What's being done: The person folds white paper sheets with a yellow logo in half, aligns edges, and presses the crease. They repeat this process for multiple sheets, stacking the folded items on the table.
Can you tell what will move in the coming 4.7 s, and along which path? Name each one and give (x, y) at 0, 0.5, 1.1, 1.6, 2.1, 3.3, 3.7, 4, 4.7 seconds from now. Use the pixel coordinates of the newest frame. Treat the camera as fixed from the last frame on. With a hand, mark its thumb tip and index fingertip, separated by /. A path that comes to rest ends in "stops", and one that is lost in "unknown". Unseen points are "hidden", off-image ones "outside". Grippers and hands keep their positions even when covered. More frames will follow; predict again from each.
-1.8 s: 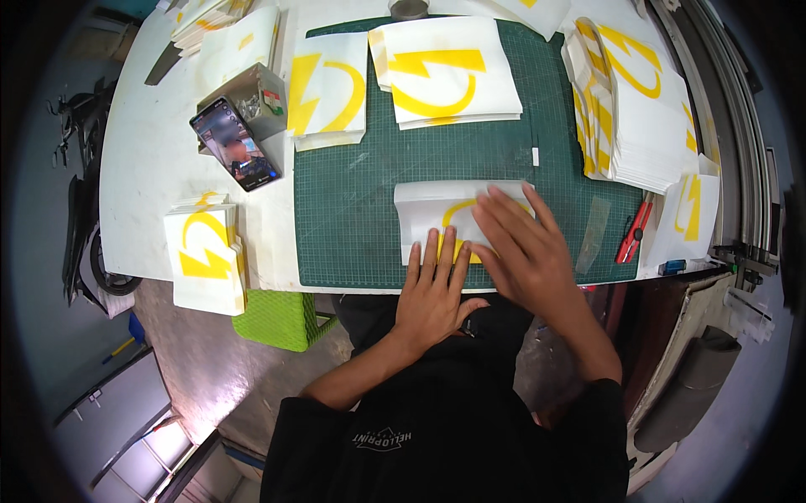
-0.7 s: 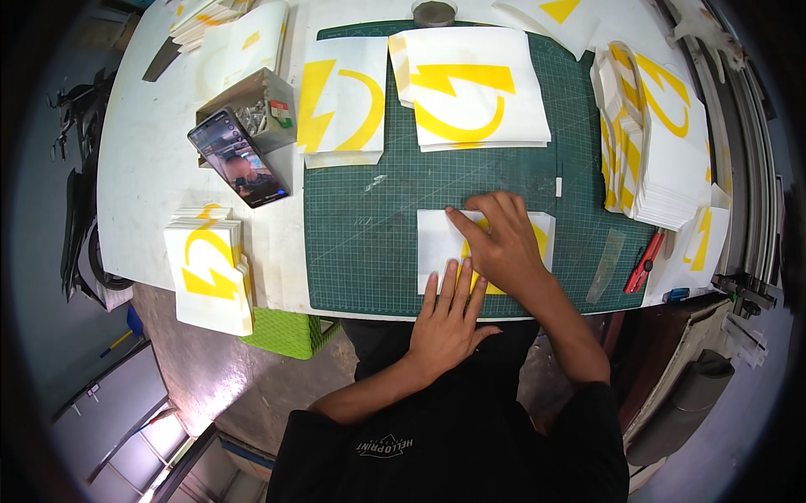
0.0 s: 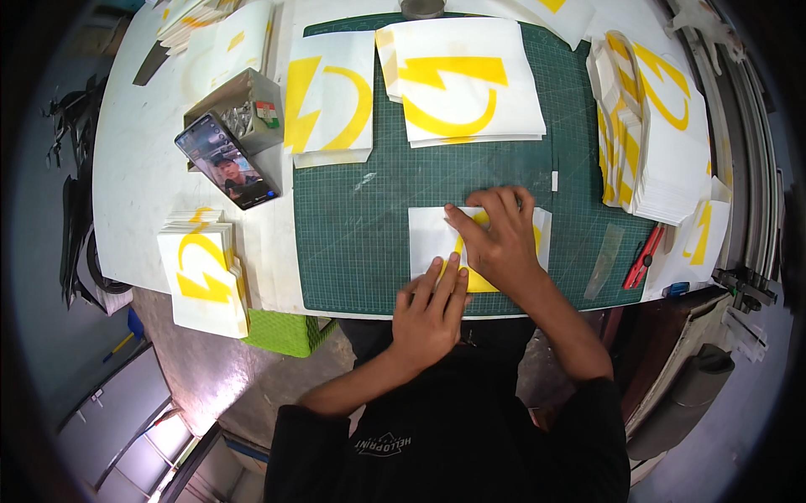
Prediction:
folded white paper bag with yellow logo: (479, 249) (504, 267) (521, 276) (521, 288) (505, 293) (519, 322) (576, 413) (473, 333) (457, 384)
clear plastic strip: (604, 260) (604, 260) (604, 260) (579, 257) (560, 226) (582, 257) stops
left hand: (463, 299)/(461, 273) (452, 272)/(438, 217) (447, 268)/(432, 215) (446, 264)/(432, 212) (447, 265)/(431, 213) (447, 243)/(435, 220) (394, 249)/(398, 229) (387, 246)/(383, 224) (398, 251)/(405, 251)
right hand: (464, 229)/(455, 211) (462, 225)/(452, 210) (551, 225)/(568, 211) (573, 256)/(587, 252) (554, 230)/(563, 223) (545, 294)/(571, 282) (542, 293)/(538, 286) (466, 318)/(466, 296) (488, 274)/(483, 276)

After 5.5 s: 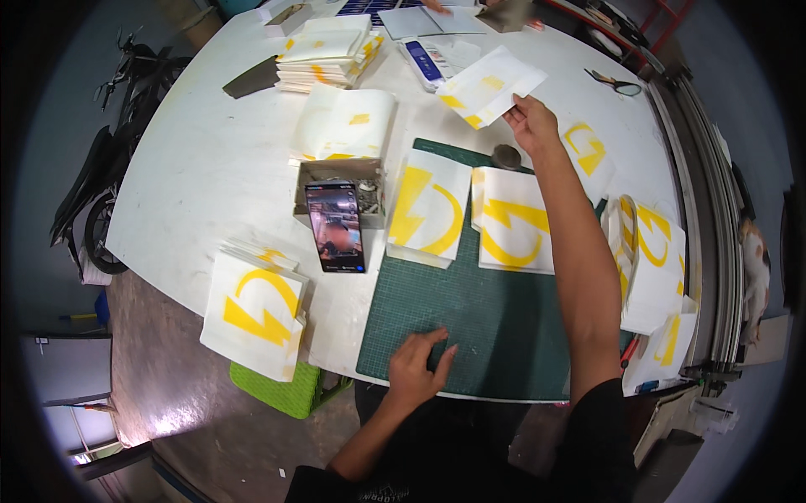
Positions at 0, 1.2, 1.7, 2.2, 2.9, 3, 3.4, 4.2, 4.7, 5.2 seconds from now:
folded white paper bag with yellow logo: (491, 87) outside stops
stack of white sheets with yellow logo: (514, 221) (514, 221) (514, 221) (514, 221) (514, 221) (514, 218) (512, 233) (494, 261) (513, 276) (514, 329)
left hand: (451, 347)/(442, 333) (451, 342)/(444, 329) (452, 336)/(446, 324) (444, 333)/(437, 323) (448, 339)/(442, 328) (450, 343)/(444, 330) (453, 347)/(448, 335) (452, 344)/(446, 331) (466, 325)/(437, 291) (488, 346)/(481, 304)
right hand: (513, 95)/(512, 90) (494, 347)/(499, 338) (505, 340)/(510, 333) (497, 346)/(503, 337) (527, 192)/(547, 166) (516, 189)/(532, 162) (515, 222)/(536, 196) (505, 249)/(531, 232) (550, 289)/(552, 278) (534, 349)/(548, 327)

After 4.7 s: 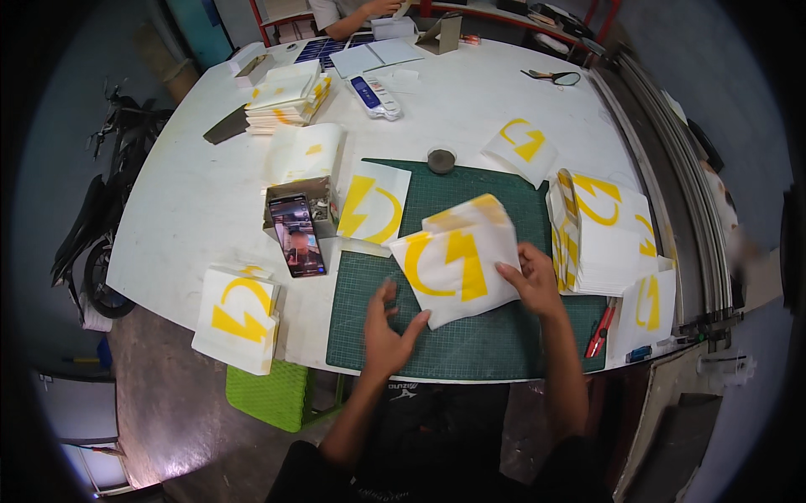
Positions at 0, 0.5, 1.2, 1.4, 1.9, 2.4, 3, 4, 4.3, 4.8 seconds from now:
stack of white sheets with yellow logo: (458, 260) (464, 306) (461, 322) (461, 322) (465, 321) (472, 324) (472, 309) (478, 224) stops
thin rubber band: hidden (489, 204) (489, 204) (489, 204) (484, 206) (521, 204) (525, 211) stops
left hand: (421, 311)/(391, 283) (436, 321)/(423, 282) (440, 323)/(425, 307) (434, 320)/(426, 311) (434, 321)/(429, 313) (440, 324)/(435, 315) (442, 311)/(431, 277) (427, 326)/(405, 297) stops
right hand: (497, 267)/(500, 257) (492, 326)/(503, 303) (481, 322)/(489, 314) (482, 328)/(488, 308) (490, 215)/(498, 212) (520, 209)/(528, 201) (512, 320)/(510, 304) (500, 250)/(521, 238) (453, 288)/(464, 270) (474, 275)/(478, 259)

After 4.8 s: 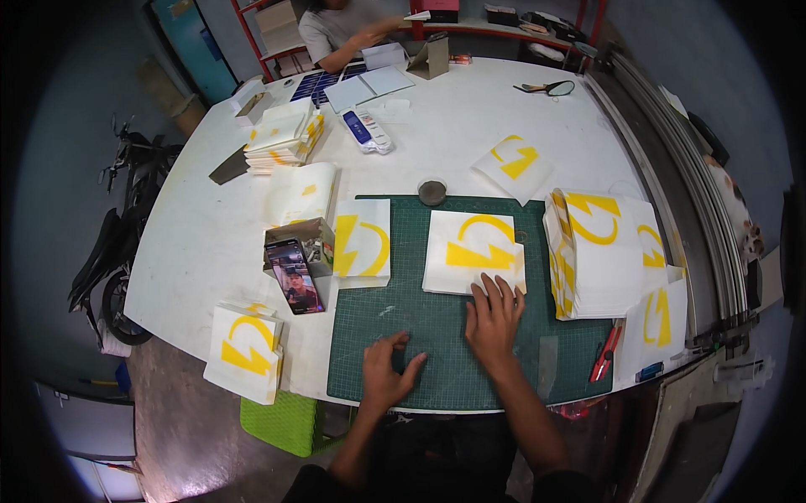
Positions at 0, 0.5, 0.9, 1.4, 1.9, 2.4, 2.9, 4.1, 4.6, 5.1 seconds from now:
white paper sheet with yellow logo: (472, 253) (477, 265) (463, 349) (461, 356) (458, 354) (457, 359) (450, 353) (462, 355) (457, 368) (458, 368)
left hand: (423, 358)/(403, 334) (421, 354)/(404, 332) (398, 347)/(389, 339) (418, 371)/(404, 354) (406, 370)/(406, 366) (399, 366)/(401, 366) (403, 369)/(402, 367) (419, 383)/(416, 372) (418, 375)/(412, 374) (420, 374)/(407, 366)
right hand: (472, 305)/(474, 289) (484, 312)/(480, 302) (470, 401)/(463, 389) (464, 407)/(457, 399) (513, 382)/(532, 363) (511, 375)/(518, 364) (495, 380)/(512, 360) (493, 390)/(493, 383) (492, 387)/(497, 380) (468, 404)/(472, 391)

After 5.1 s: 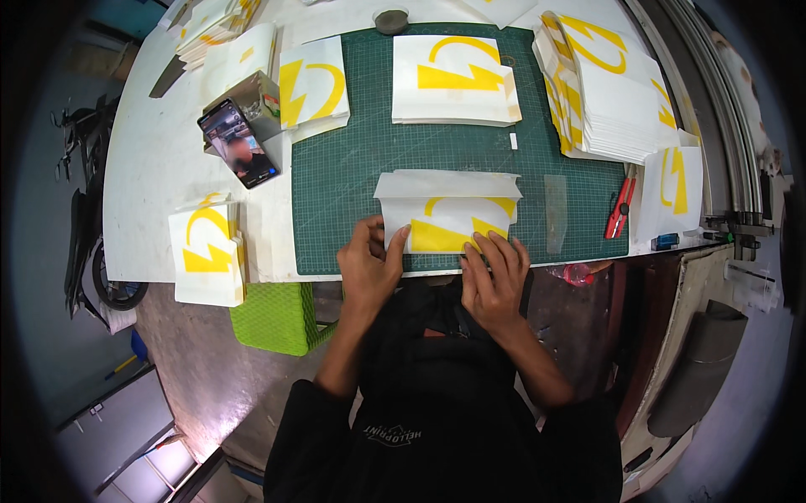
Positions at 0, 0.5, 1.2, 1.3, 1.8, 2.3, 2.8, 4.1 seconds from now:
left hand: (403, 230)/(386, 222) (434, 283)/(432, 253) (440, 290)/(432, 256) (440, 291)/(432, 256) (441, 292)/(433, 256) (444, 294)/(435, 254) (444, 292)/(438, 255) (425, 290)/(411, 253)
right hand: (466, 264)/(468, 246) (466, 275)/(466, 254) (462, 281)/(466, 259) (462, 282)/(466, 260) (462, 284)/(469, 263) (461, 284)/(469, 261) (457, 283)/(462, 261) (444, 287)/(442, 262)

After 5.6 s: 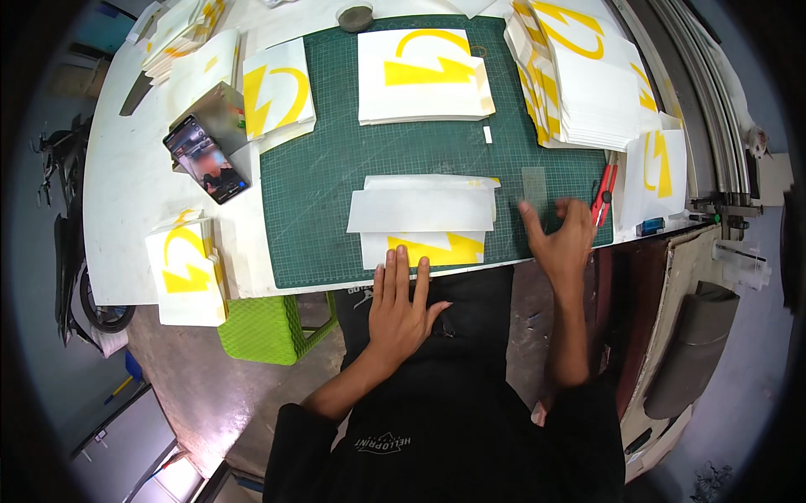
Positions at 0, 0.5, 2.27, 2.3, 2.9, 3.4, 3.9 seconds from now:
clear plastic strip: (535, 199) (527, 225) (538, 168) stops
right hand: (523, 211)/(550, 200) (546, 233)/(552, 220) (382, 259)/(393, 196) (376, 248)/(388, 184) (396, 197)/(422, 143) (426, 209)/(452, 162) (432, 198)/(453, 160)

